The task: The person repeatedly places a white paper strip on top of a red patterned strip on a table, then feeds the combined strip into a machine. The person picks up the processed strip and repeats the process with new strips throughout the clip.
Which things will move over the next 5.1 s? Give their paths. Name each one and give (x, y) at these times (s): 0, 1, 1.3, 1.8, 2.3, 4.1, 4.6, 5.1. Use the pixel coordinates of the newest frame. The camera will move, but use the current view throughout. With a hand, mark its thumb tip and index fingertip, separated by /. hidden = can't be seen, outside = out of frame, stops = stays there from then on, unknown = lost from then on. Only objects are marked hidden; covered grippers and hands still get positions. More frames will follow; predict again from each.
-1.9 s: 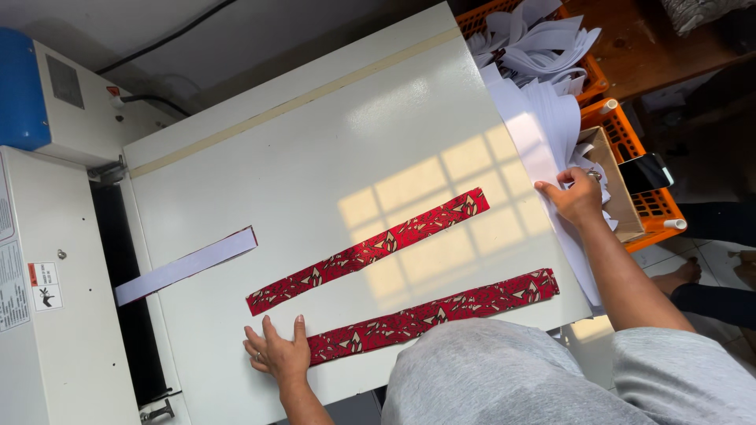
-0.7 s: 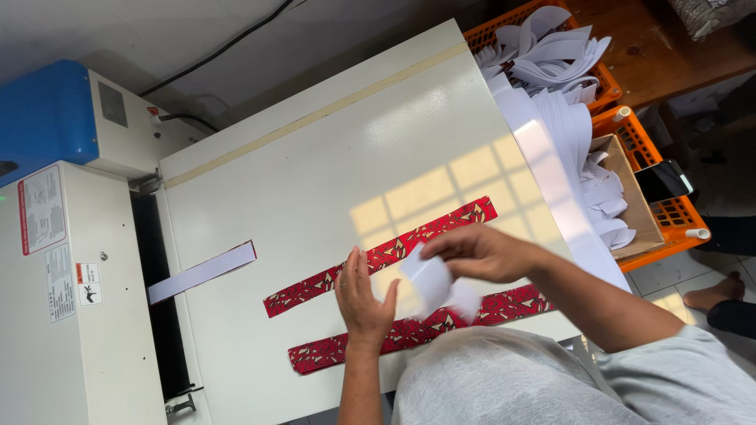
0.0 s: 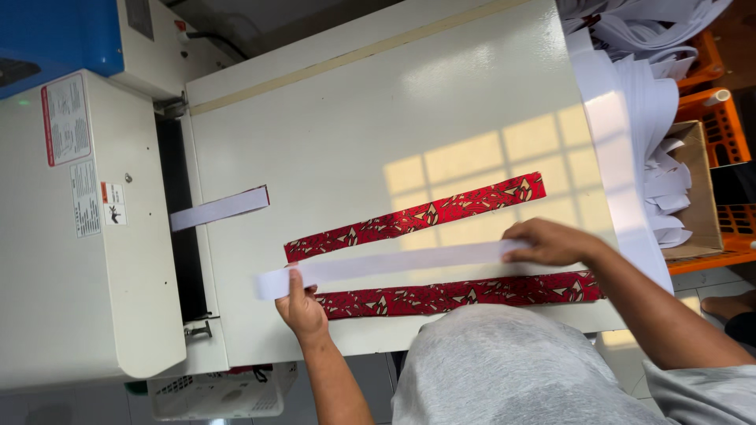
red patterned fabric strip: (416, 218) (416, 218) (417, 213) (421, 213) (426, 211) (328, 209) (302, 208) (280, 218)
white paper strip: (396, 262) (432, 214) (428, 214) (430, 214) (428, 214) (328, 210) (301, 208) (279, 217)
left hand: (288, 272)/(293, 265) (303, 251)/(297, 255) (298, 250)/(295, 255) (300, 249)/(296, 255) (337, 244)/(314, 242) (306, 223)/(268, 225) (279, 222)/(246, 226) (276, 235)/(258, 243)
right hand: (505, 261)/(506, 251) (532, 189)/(542, 178) (532, 189)/(547, 180) (533, 190)/(549, 181) (545, 184)/(558, 173) (569, 171)/(576, 164) unknown

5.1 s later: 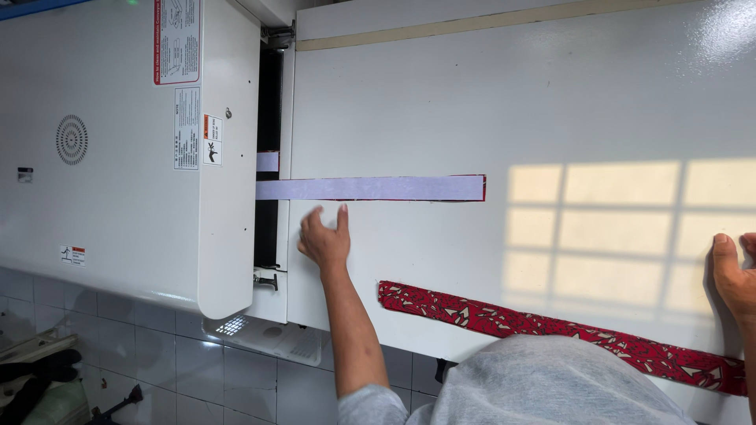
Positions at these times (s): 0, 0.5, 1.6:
red patterned fabric strip: (558, 333) (553, 347) (577, 417)
left hand: (345, 210)/(323, 212) (388, 301)/(375, 301) (397, 342)/(393, 324)
right hand: (722, 234)/(739, 230) (721, 254)/(736, 257) (675, 252)/(691, 249)

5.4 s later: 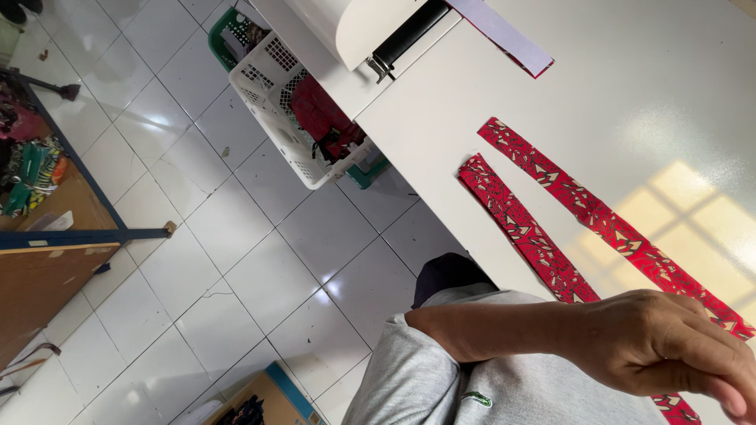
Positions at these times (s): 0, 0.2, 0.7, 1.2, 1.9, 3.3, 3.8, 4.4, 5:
red patterned fabric strip: (608, 224) (608, 224) (608, 224) (608, 224) (608, 224) (608, 224) (624, 251) (621, 253) (618, 249)
white paper strip: hidden hidden outside outside (592, 235) (609, 246) stops
left hand: (723, 408)/(749, 418) outside outside outside (503, 128)/(500, 129) (502, 146)/(485, 131) (491, 137)/(485, 126) (488, 140)/(482, 125) (483, 129)/(477, 116)
right hand: (739, 267)/(744, 265) outside outside outside (706, 342)/(696, 339) (705, 336)/(729, 329) (702, 336)/(716, 338) (708, 341)/(719, 346) (718, 340)/(723, 344)

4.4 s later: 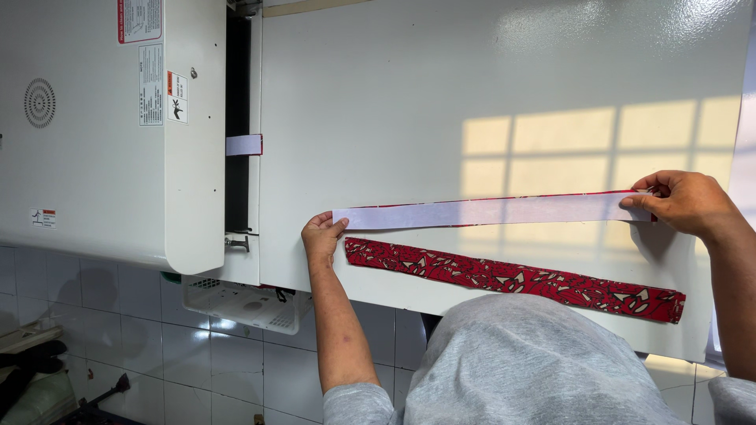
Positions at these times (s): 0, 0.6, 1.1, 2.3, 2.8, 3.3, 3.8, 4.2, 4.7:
red patterned fabric strip: (493, 210) (490, 208) (482, 206) (467, 200) (388, 178) (353, 170) (349, 170) (336, 170) (336, 170)
white paper strip: (490, 211) (487, 209) (479, 207) (464, 199) (386, 177) (352, 170) (347, 169) (334, 169) (334, 169)
left hand: (345, 220)/(335, 213) (337, 215)/(327, 210) (336, 210)/(324, 205) (426, 205)/(384, 193) (352, 182)/(315, 172) (318, 171)/(288, 168) (309, 168)/(281, 167) (348, 226)/(332, 233) (360, 261)/(348, 267)
right hand: (624, 204)/(642, 196) (627, 199)/(640, 193) (626, 202)/(640, 191) (647, 194)/(662, 196) (638, 186)/(653, 182) (625, 152)/(620, 175) (621, 158)/(624, 172) (634, 185)/(643, 187) (646, 203)/(661, 195)

